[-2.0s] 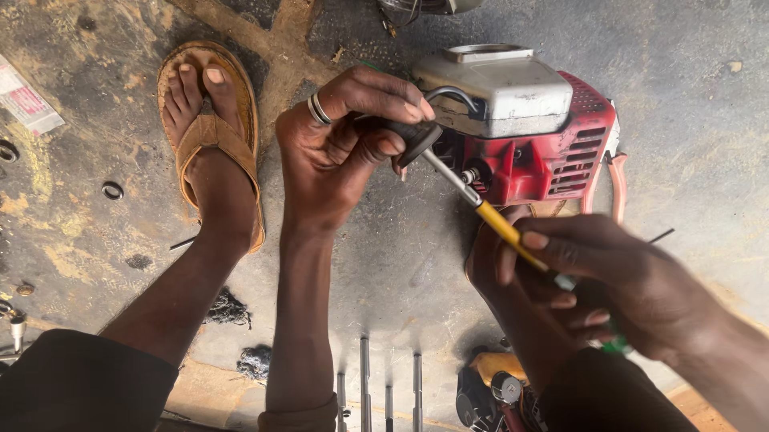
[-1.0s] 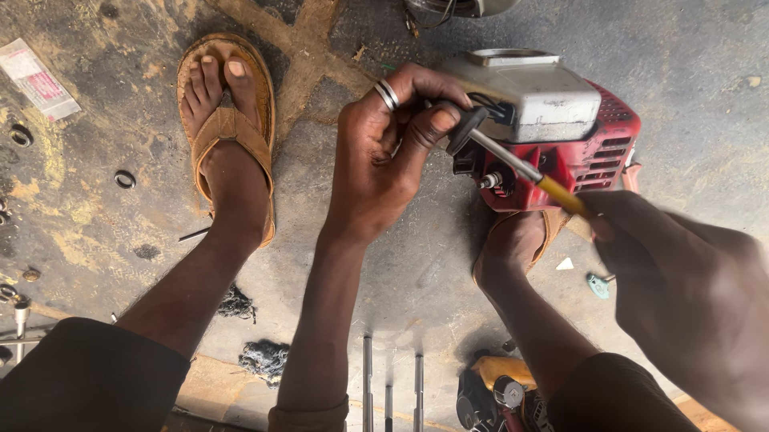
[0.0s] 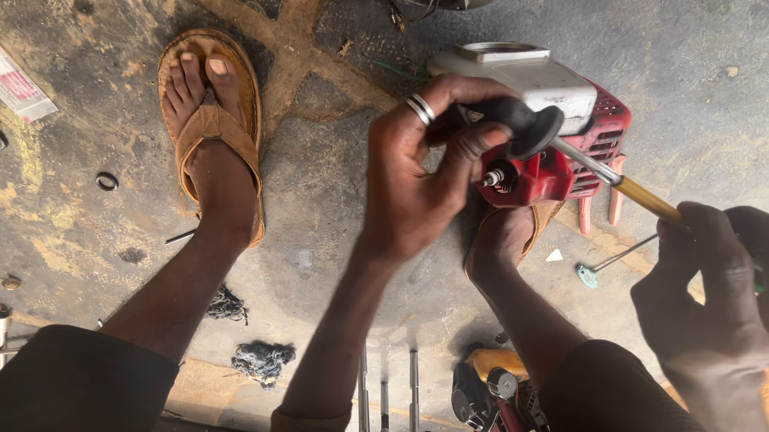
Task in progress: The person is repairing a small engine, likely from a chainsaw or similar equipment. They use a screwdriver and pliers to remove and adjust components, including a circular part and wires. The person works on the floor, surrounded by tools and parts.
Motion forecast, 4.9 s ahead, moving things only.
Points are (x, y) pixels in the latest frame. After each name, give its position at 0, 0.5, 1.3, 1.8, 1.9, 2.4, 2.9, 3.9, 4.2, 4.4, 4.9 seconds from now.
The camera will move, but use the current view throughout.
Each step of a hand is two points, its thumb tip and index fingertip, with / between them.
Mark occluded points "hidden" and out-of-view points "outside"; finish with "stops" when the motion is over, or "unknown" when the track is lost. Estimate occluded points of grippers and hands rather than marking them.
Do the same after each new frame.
yellow and green screwdriver: (644, 198) (767, 184) (622, 167) outside outside (691, 104) stops
pink-handled pliers: (610, 166) (610, 166) (610, 166) (610, 166) (610, 166) (610, 166) (616, 167) (726, 229) (720, 205) outside (690, 163)
black rubber spark plug cap: (526, 127) (546, 109) (544, 96) (547, 96) (548, 97) (547, 99) (547, 99) (549, 100) (554, 100) stops
left hand: (505, 127)/(503, 108) (523, 133)/(528, 112) (506, 127)/(526, 101) (505, 128)/(524, 104) (502, 127)/(523, 103) (493, 137)/(528, 97) (496, 143)/(525, 94) (503, 133)/(522, 101) (504, 130)/(522, 102) (511, 133)/(524, 102) (514, 130)/(531, 99)
right hand: (684, 237)/(687, 212) (695, 237)/(680, 198) (582, 217)/(602, 190) (673, 198)/(677, 175) (709, 200)/(726, 177) (647, 153)/(676, 134) (589, 209)/(611, 188) (623, 231)/(609, 190) (615, 221)/(609, 195) (725, 253)/(691, 193) (682, 210)/(656, 177)

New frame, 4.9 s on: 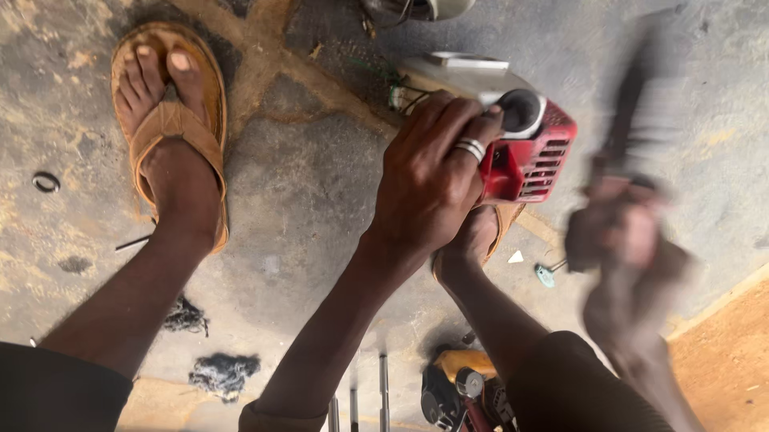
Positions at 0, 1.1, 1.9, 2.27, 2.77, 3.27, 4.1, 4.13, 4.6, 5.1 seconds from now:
pink-handled pliers: (628, 168) (662, 127) (575, 131) stops
small red and silver engine: (502, 132) (502, 132) (502, 132) (502, 132) (502, 132) (502, 132) hidden hidden hidden (474, 126)
black rubber spark plug cap: (518, 112) (506, 104) (381, 112) (382, 107) (431, 103) hidden hidden hidden hidden (439, 147)
left hand: (477, 137)/(492, 109) (443, 126)/(474, 89) (396, 135)/(384, 95) (387, 135)/(379, 88) (452, 135)/(440, 93) (483, 146)/(507, 107) (218, 134)/(210, 69) (206, 134)/(197, 66) (207, 73)/(180, 21) (312, 136)/(267, 89)
right hand: (623, 212)/(601, 183) (633, 184)/(631, 180) (551, 179)/(582, 155) (555, 179)/(574, 158) (531, 194)/(550, 164) (530, 199)/(549, 173) unknown

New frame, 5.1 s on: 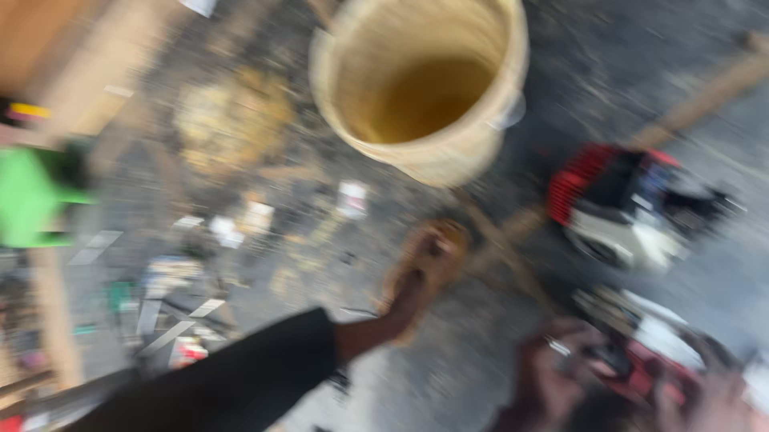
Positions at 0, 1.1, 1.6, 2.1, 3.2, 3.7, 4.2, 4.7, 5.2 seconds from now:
pink-handled pliers: outside outside outside outside outside outside (739, 417) outside outside
small red and silver engine: (643, 354) (649, 354) (647, 357) (642, 355) (630, 342) (634, 348) (638, 355) (648, 348) (636, 362)
black rubber spark plug cap: (608, 358) (620, 342) (616, 345) (599, 342) (577, 313) (584, 313) (591, 314) (634, 332) (648, 368)
left hand: (513, 308)/(499, 273) outside/(610, 317) outside/(606, 324) outside/(585, 328) (618, 341)/(601, 274) unknown
right hand: (683, 349)/(718, 322) (664, 361)/(690, 359) (663, 372)/(692, 362) (652, 355)/(671, 360) (643, 346)/(654, 355) (724, 425)/outside outside/(721, 414) outside outside

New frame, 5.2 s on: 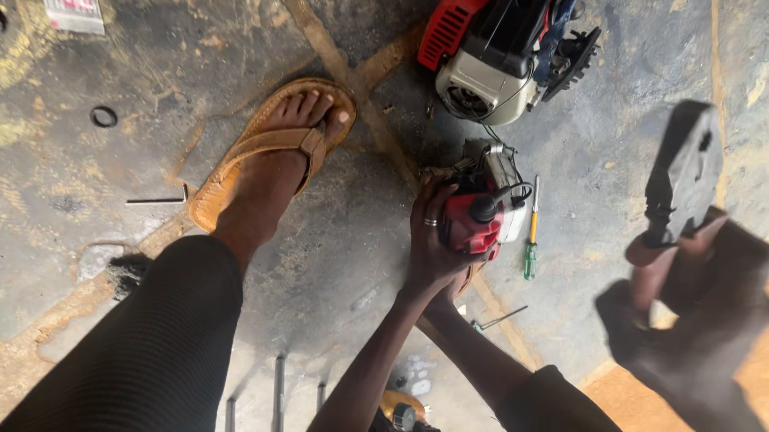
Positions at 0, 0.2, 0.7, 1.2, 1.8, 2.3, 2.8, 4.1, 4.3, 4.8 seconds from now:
pink-handled pliers: (673, 228) (524, 225) (521, 236) (546, 210) (683, 242) (563, 200) (640, 215) (501, 294) (508, 287) (485, 300)
small red and silver engine: (483, 206) (478, 212) (486, 212) (492, 209) (502, 205) (503, 203) (508, 194) (504, 200) stops
black rubber spark plug cap: (483, 208) (482, 217) (485, 219) (495, 210) (500, 203) (503, 195) (504, 178) (495, 181) stops
left hand: (491, 252)/(449, 187) (493, 254)/(454, 190) (499, 255)/(465, 190) (507, 245)/(471, 185) (511, 244)/(474, 182) (518, 240)/(481, 177) (522, 229)/(485, 164) (499, 243)/(487, 168) (497, 242)/(482, 170) (492, 241)/(479, 174)
right hand: (603, 267)/(636, 227) (536, 269)/(544, 227) (536, 272)/(554, 244) (554, 257)/(572, 228) (565, 250)/(600, 230) (557, 252)/(584, 214) (621, 267)/(645, 237) (505, 308)/(509, 292) (497, 303)/(504, 290) (482, 306)/(500, 291)

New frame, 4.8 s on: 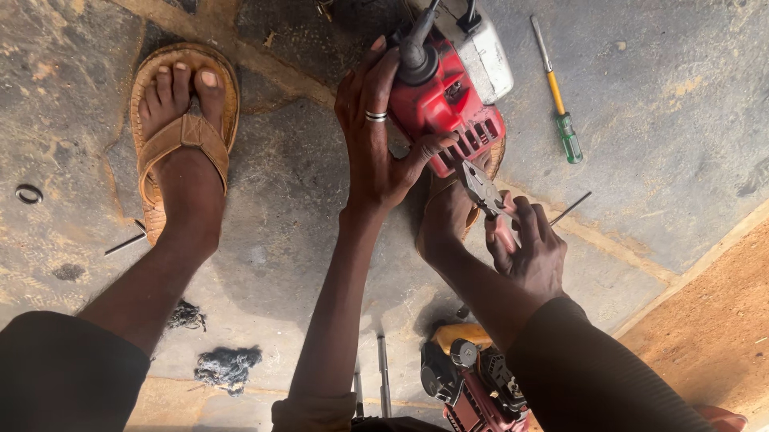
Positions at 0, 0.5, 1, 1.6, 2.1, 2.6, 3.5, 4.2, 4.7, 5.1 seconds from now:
pink-handled pliers: (495, 212) (503, 191) (511, 193) (506, 206) (522, 183) (499, 208) (515, 177) (524, 166) (491, 200) (495, 195)
left hand: (456, 142)/(394, 59) (454, 142)/(389, 65) (456, 140)/(389, 66) (457, 144)/(391, 68) (456, 145)/(390, 69) (459, 143)/(392, 62) (453, 148)/(392, 71) (430, 133)/(394, 71) stops
right hand: (495, 220)/(518, 191) (498, 212)/(530, 183) (501, 215)/(526, 187) (505, 219)/(536, 190) (512, 205)/(546, 182) (500, 217)/(527, 190) (513, 201)/(542, 166) (516, 193)/(541, 167) (500, 214)/(523, 182) (505, 209)/(528, 180)

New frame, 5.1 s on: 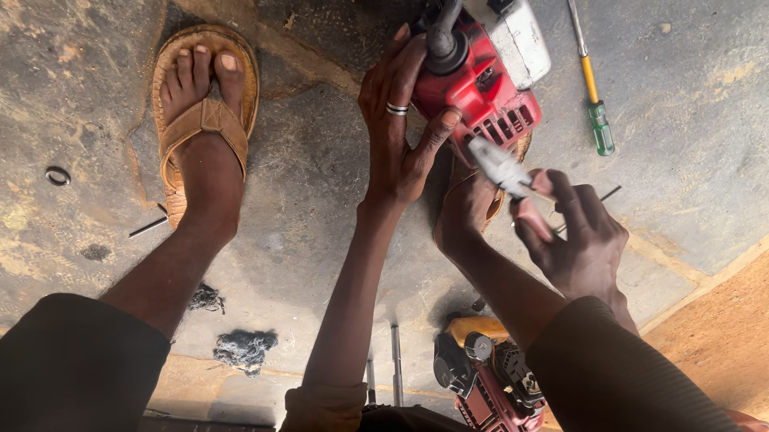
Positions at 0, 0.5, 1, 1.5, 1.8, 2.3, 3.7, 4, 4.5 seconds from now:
pink-handled pliers: (520, 187) (582, 116) (576, 129) (525, 80) (510, 70) (500, 80) (566, 91) (586, 92) (586, 92)
small red and silver engine: (478, 74) (476, 69) (475, 67) (479, 66) (475, 71) (473, 59) (479, 80) (455, 86) (408, 86)
black rubber spark plug cap: (443, 49) (442, 47) (446, 47) (450, 46) (450, 44) hidden (438, 60) (403, 67) (328, 47)
left hand: (455, 119)/(419, 51) (453, 117)/(418, 48) (458, 117)/(423, 48) (459, 113)/(425, 44) (462, 112)/(426, 41) (463, 110)/(422, 41) (490, 105)/(428, 22) (450, 126)/(409, 25) (357, 124)/(311, 22)
right hand: (530, 202)/(557, 172) (555, 189)/(572, 151) (558, 188)/(580, 151) (536, 144)/(552, 98) (532, 139)/(533, 84) (532, 152)/(534, 107) (527, 148)/(562, 108) (521, 150)/(545, 110) (494, 167)/(508, 125)

